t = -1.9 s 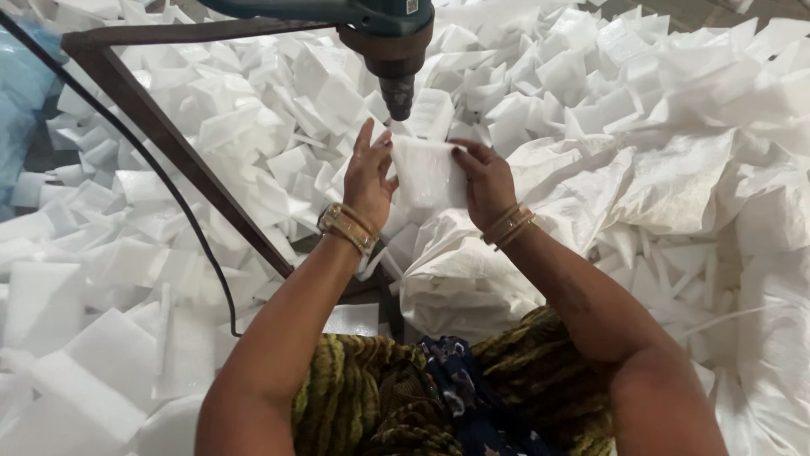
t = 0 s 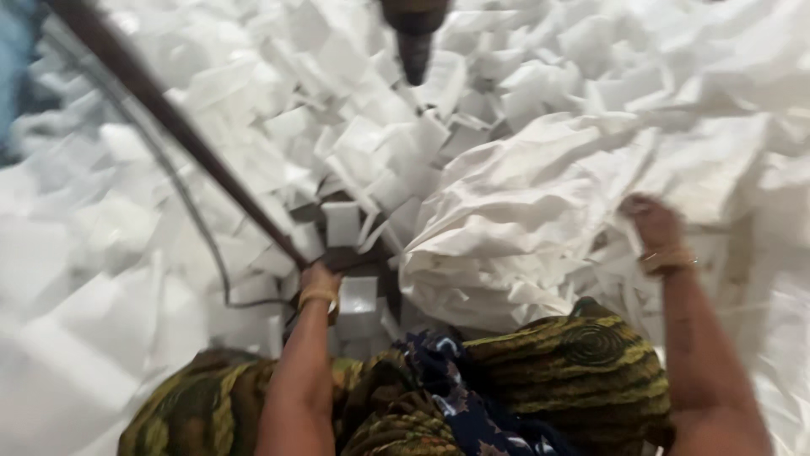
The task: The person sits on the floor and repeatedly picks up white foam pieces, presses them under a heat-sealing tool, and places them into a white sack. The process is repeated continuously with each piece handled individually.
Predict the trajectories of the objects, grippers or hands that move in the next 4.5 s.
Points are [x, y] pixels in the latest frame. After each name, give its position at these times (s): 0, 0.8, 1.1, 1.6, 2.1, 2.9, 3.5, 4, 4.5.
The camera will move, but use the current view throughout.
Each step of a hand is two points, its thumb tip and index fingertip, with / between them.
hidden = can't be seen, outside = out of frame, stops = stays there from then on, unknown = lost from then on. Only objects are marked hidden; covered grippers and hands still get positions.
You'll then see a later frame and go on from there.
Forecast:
white foam rectangle: hidden [309, 267] [339, 232] [381, 201] [382, 211] [413, 228] [406, 226] [408, 227] [393, 201]
white foam sheet piece: hidden hidden hidden [458, 157] [455, 183] [450, 212] [435, 214] [438, 215] [422, 188]
left hand: [343, 276]/[325, 270] [332, 274]/[330, 274] [344, 232]/[341, 233] [362, 212]/[351, 159] [375, 228]/[364, 166] [409, 239]/[404, 186] [403, 234]/[395, 175] [408, 235]/[397, 176] [387, 204]/[376, 151]
right hand: [621, 201]/[625, 190] [588, 316]/[593, 308] [600, 291]/[599, 286] [501, 173]/[512, 153] [477, 222]/[486, 200] [468, 221]/[451, 218] [444, 223]/[444, 190] [443, 226]/[449, 189] [486, 178]/[424, 154]

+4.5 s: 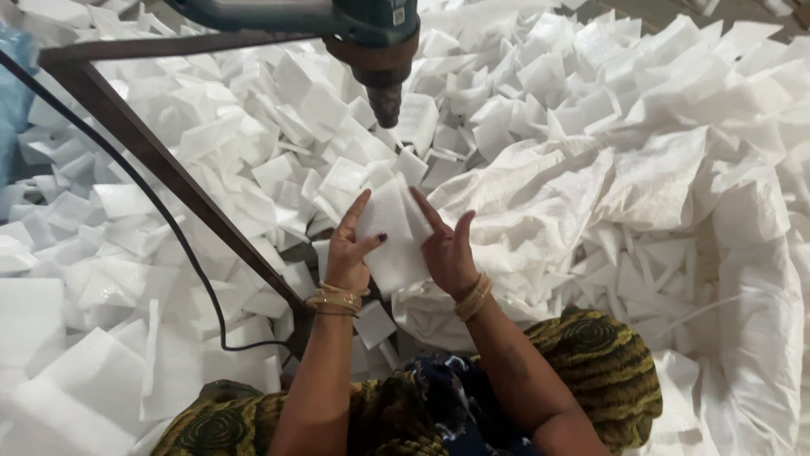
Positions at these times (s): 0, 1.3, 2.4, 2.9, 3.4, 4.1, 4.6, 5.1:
white foam rectangle: [390, 237] [381, 268] [379, 234] [379, 168] [383, 215] [369, 266] [405, 259] [402, 228]
white foam sheet piece: [415, 222] [407, 252] [414, 233] [417, 165] [413, 203] [405, 249] [418, 216] [411, 187]
left hand: [385, 240]/[369, 193] [389, 270]/[364, 216] [359, 198]/[381, 206] [358, 131]/[369, 125] [365, 178]/[385, 169] [345, 233]/[363, 222] [382, 241]/[382, 214] [380, 193]/[370, 172]
right hand: [473, 207]/[414, 191] [429, 286]/[408, 215] [424, 224]/[416, 201] [427, 147]/[425, 140] [414, 188]/[413, 181] [412, 295]/[409, 281] [424, 232]/[436, 185] [419, 194]/[424, 180]

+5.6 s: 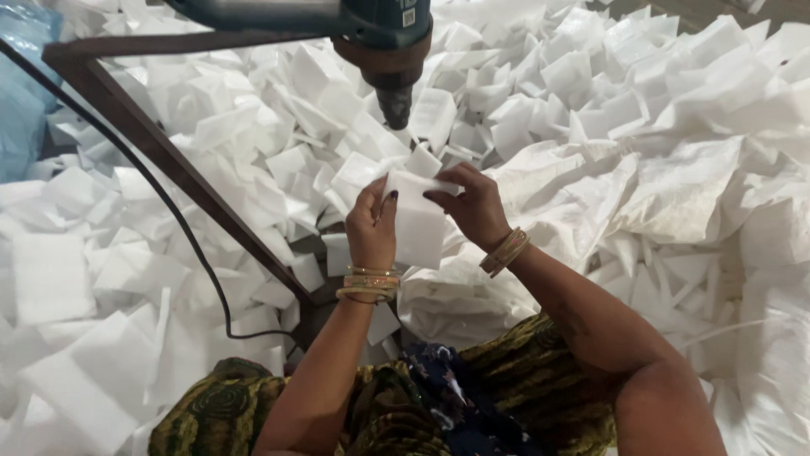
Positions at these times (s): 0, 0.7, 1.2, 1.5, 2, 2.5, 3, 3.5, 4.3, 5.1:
white foam rectangle: [415, 231] [512, 242] hidden hidden hidden hidden hidden hidden hidden hidden
white foam sheet piece: [424, 187] [523, 221] hidden hidden hidden hidden hidden hidden hidden hidden
white foam rectangle: [383, 326] [383, 326] [383, 326] [395, 310] [361, 287] [389, 272] [403, 293] [391, 324] [400, 307] [396, 226]
white foam sheet piece: hidden hidden hidden hidden hidden [588, 274] [508, 194] [449, 249] [436, 257] [423, 198]
left hand: [393, 194]/[388, 178] [353, 255]/[352, 247] [381, 317]/[355, 306] [380, 314]/[361, 299] [354, 284]/[348, 288] [375, 259]/[367, 242] [385, 258]/[374, 224] [396, 279]/[390, 224] [413, 287]/[396, 228] [393, 215]/[379, 167]
right hand: [428, 195]/[435, 181] [522, 196]/[526, 190] [625, 268]/[622, 267] [561, 359]/[566, 355] [657, 254]/[671, 243] [593, 280]/[597, 263] [507, 202]/[501, 190] [455, 250]/[446, 220] [443, 260]/[441, 226] [475, 176]/[412, 164]

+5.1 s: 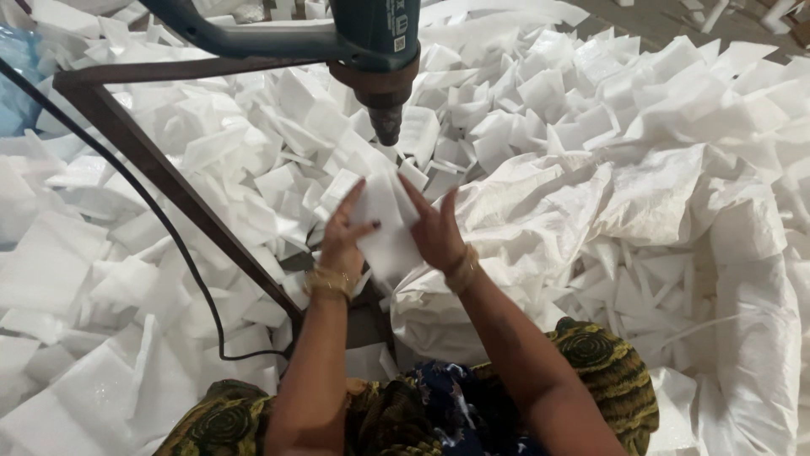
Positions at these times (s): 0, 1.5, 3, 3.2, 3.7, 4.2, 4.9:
white foam rectangle: [385, 231] [371, 258] [377, 184] [378, 217] [376, 262] [383, 295] [415, 266]
white foam sheet piece: [406, 209] [394, 236] [414, 179] [408, 208] [406, 253] [408, 281] [412, 217]
left hand: [379, 226]/[363, 181] [373, 268]/[337, 215] [362, 146]/[368, 135] [365, 184]/[378, 173] [359, 223]/[378, 211] [341, 212]/[377, 204] [383, 248]/[391, 225]
right hand: [456, 186]/[395, 177] [466, 254]/[443, 217] [417, 167]/[414, 156] [408, 197]/[407, 187] [405, 243]/[403, 236] [407, 269]/[404, 263] [464, 299]/[436, 274]

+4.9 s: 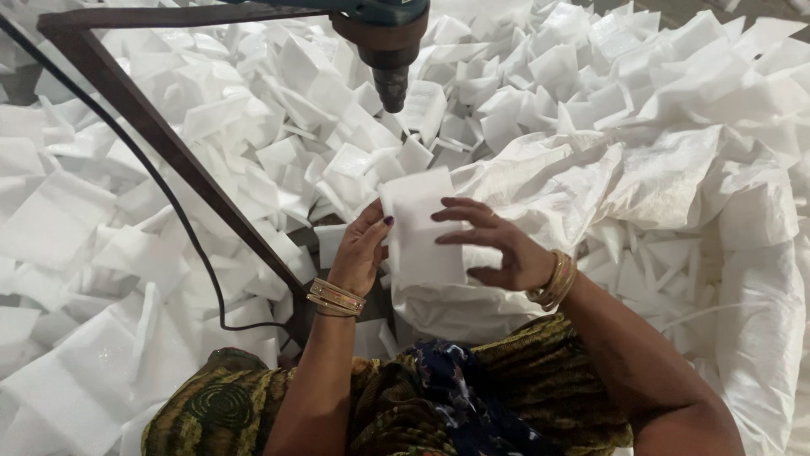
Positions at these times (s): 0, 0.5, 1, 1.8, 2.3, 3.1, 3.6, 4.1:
white foam sheet piece: [419, 191] [440, 202] hidden hidden hidden hidden hidden hidden
small white foam square: hidden hidden hidden [372, 277] [356, 262] [385, 221] [383, 215] [402, 254]
small white foam square: hidden hidden hidden hidden hidden [524, 251] [441, 212] [431, 238]
left hand: [389, 222]/[397, 199] [402, 224]/[411, 201] [349, 254]/[348, 250] [359, 260]/[350, 268] [344, 250]/[337, 249] [377, 222]/[368, 196] [370, 220]/[356, 176] [396, 253]/[401, 239]
right hand: [469, 273]/[442, 246] [463, 209]/[462, 194] [659, 96]/[651, 94] [602, 337]/[611, 335] [594, 326]/[597, 324] [534, 239]/[539, 228] [462, 219]/[459, 169] [443, 243]/[438, 223]

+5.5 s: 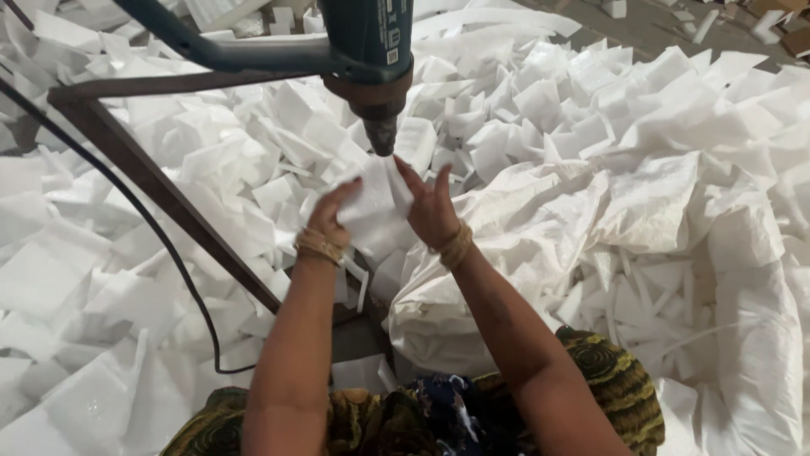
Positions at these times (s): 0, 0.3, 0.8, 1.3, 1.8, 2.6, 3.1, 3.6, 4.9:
small white foam square: [371, 206] [363, 192] [370, 254] [343, 244] [339, 237] [385, 205] [381, 261] [377, 298] hidden
small white foam square: [400, 193] [394, 184] [399, 240] [372, 227] [375, 236] [416, 200] [406, 254] [405, 288] hidden
left hand: [357, 208]/[358, 187] [368, 207]/[355, 176] [365, 242]/[366, 227] [330, 243]/[331, 226] [310, 229]/[313, 227] [373, 176]/[382, 176] [369, 211]/[387, 208] [344, 212]/[361, 199] [346, 287]/[338, 262]
right hand: [449, 162]/[390, 160] [433, 167]/[387, 145] [417, 265]/[397, 210] [432, 241]/[412, 192] [395, 263]/[388, 236] [430, 199]/[428, 182] [413, 246]/[408, 234] [420, 264]/[409, 261] [574, 302]/[572, 302]

